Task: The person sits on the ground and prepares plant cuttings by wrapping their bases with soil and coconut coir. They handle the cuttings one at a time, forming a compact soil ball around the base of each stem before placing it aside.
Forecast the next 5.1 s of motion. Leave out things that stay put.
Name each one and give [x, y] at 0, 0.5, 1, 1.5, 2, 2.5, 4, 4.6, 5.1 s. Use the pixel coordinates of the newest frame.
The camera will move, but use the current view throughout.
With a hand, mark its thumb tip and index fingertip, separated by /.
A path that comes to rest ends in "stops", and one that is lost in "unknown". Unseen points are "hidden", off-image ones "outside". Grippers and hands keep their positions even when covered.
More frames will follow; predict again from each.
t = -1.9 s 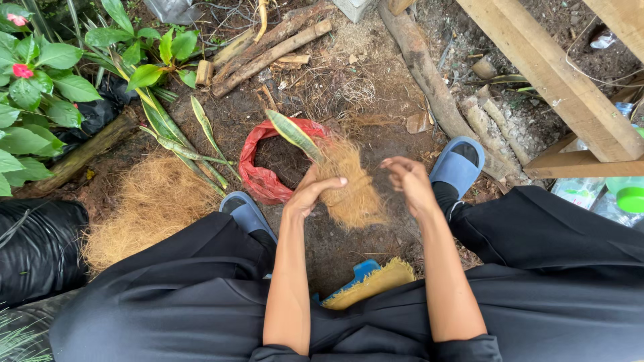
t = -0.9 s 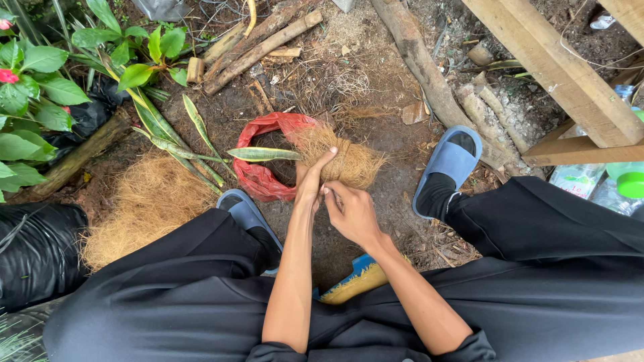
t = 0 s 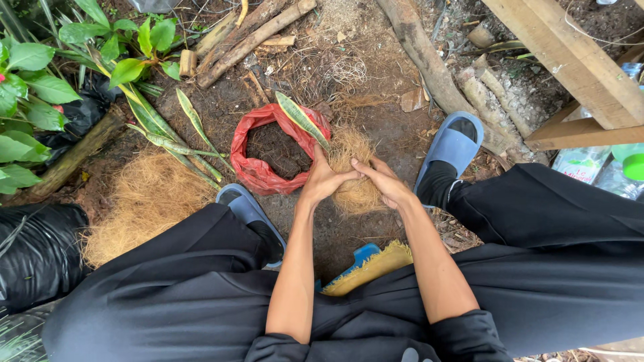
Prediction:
snake plant cutting wrapped in coconut coir: [351, 167] [364, 171] [357, 175] stops
left hand: [360, 175]/[321, 141] [344, 163]/[326, 151] [347, 187]/[341, 177] [345, 190]/[340, 182] [344, 190]/[341, 185] [344, 190]/[343, 185] [342, 191]/[341, 186] [339, 182]/[339, 179] [341, 181]/[344, 178]
right hand: [356, 161]/[369, 159] [364, 162]/[380, 159] [354, 172]/[373, 166] [355, 178]/[379, 171] [359, 180]/[367, 161] [364, 183]/[359, 175] [356, 189]/[354, 180] [357, 178]/[360, 175] [355, 176]/[359, 174]

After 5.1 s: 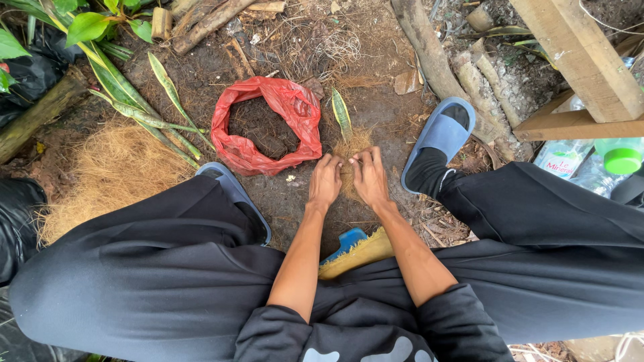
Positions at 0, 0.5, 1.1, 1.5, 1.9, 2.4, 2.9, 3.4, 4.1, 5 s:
snake plant cutting wrapped in coconut coir: [351, 159] [352, 157] [350, 157] [351, 156] [352, 156] [351, 157] [352, 159] [353, 162] [364, 165] [361, 173]
right hand: [353, 160]/[357, 157] [349, 174]/[353, 169] [354, 168]/[354, 163] [354, 171]/[355, 165] [349, 172]/[352, 167] [353, 169]/[354, 161] [356, 166]/[356, 160] [364, 161]/[363, 155] [381, 161]/[380, 157] [367, 160]/[365, 157]

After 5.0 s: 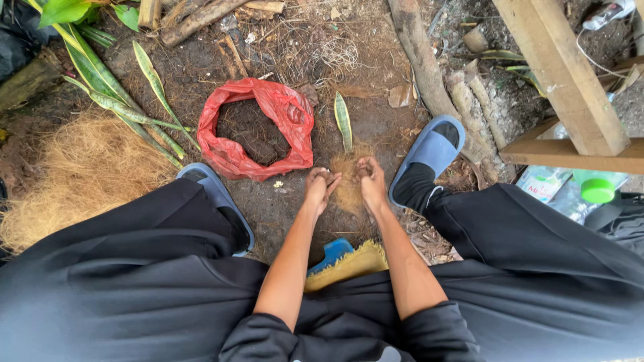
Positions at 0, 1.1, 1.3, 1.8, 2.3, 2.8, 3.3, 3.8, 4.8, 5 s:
snake plant cutting wrapped in coconut coir: [351, 177] [354, 168] [358, 168] [361, 169] [390, 151] [394, 176] [273, 235] [108, 317] [68, 23] [110, 37]
left hand: [324, 168]/[326, 168] [326, 165]/[328, 166] [323, 168]/[319, 164] [339, 182]/[340, 167] [309, 144]/[323, 131] [295, 208]/[313, 169] [210, 200]/[237, 166] [76, 283]/[98, 215] [2, 16]/[67, 33] [52, 24]/[99, 45]
right hand: [359, 165]/[358, 163] [348, 174]/[375, 154] [351, 174]/[390, 151] [353, 173]/[374, 159] [412, 147]/[390, 132] [397, 179]/[417, 136] [273, 241]/[318, 177] [165, 294]/[155, 176] [100, 64]/outside [145, 70]/outside

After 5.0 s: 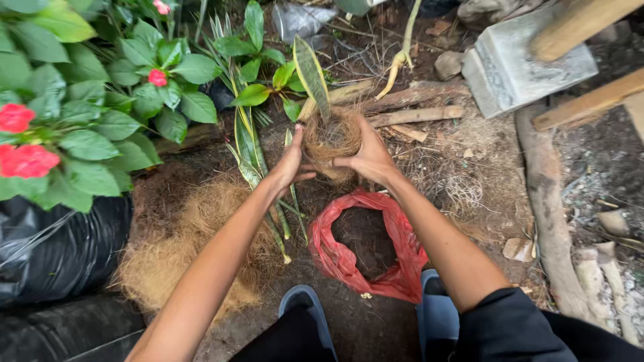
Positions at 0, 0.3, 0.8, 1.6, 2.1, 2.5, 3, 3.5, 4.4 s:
snake plant cutting wrapped in coconut coir: [331, 143] [339, 147] [350, 140] stops
left hand: [298, 123]/[306, 133] [312, 132]/[316, 139] [330, 146]/[325, 144] [346, 268]/[360, 237] [337, 287]/[340, 270] [343, 281]/[343, 266] [351, 275]/[347, 261] [374, 286]/[364, 265] [343, 276]/[332, 259]
right hand: [334, 165]/[359, 114] [337, 164]/[354, 125] [347, 155]/[372, 123] [379, 232]/[378, 223] [380, 257]/[386, 245] [371, 245]/[377, 222] [386, 240]/[385, 238] [389, 248]/[390, 245] [355, 232]/[355, 208]

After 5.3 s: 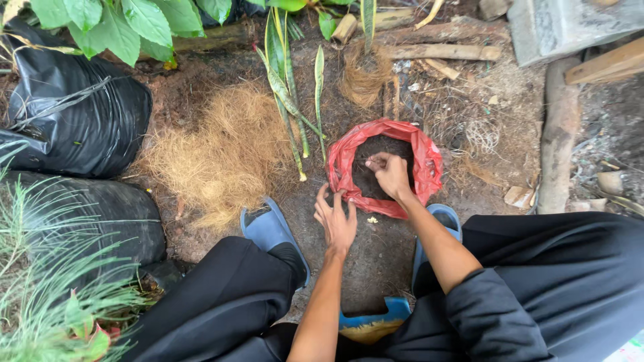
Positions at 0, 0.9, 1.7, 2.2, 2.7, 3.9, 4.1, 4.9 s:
left hand: [352, 203]/[343, 191] [378, 207]/[376, 195] [366, 203]/[364, 194] [352, 209]/[351, 193] [352, 212]/[349, 196] [346, 207]/[343, 197] [351, 204]/[346, 195] [363, 207]/[356, 195]
right hand: [369, 164]/[372, 160] [381, 194]/[380, 190] [480, 192]/[482, 183] [411, 194]/[410, 179] [382, 196]/[377, 189] [377, 171]/[376, 167] [386, 176]/[385, 174] [393, 173]/[399, 170]

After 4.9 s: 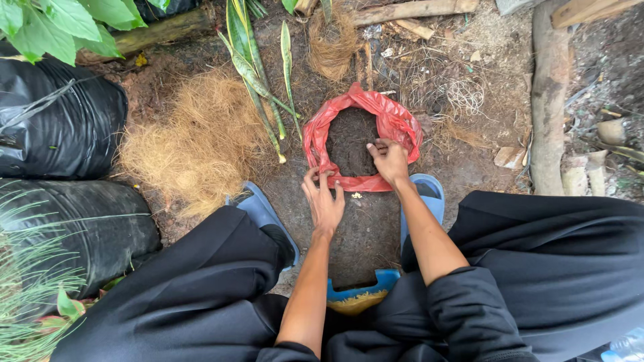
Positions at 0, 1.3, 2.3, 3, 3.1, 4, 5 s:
left hand: [338, 184]/[329, 173] [357, 165]/[347, 147] [369, 179]/[356, 154] [351, 162]/[346, 153] [356, 157]/[349, 150] [371, 169]/[367, 164] [336, 148]/[354, 139]
right hand: [370, 147]/[377, 143] [354, 148]/[352, 142] [377, 155]/[377, 158] [472, 157]/[469, 156] [462, 169]/[481, 169] [390, 171]/[393, 171] [380, 172]/[381, 162]

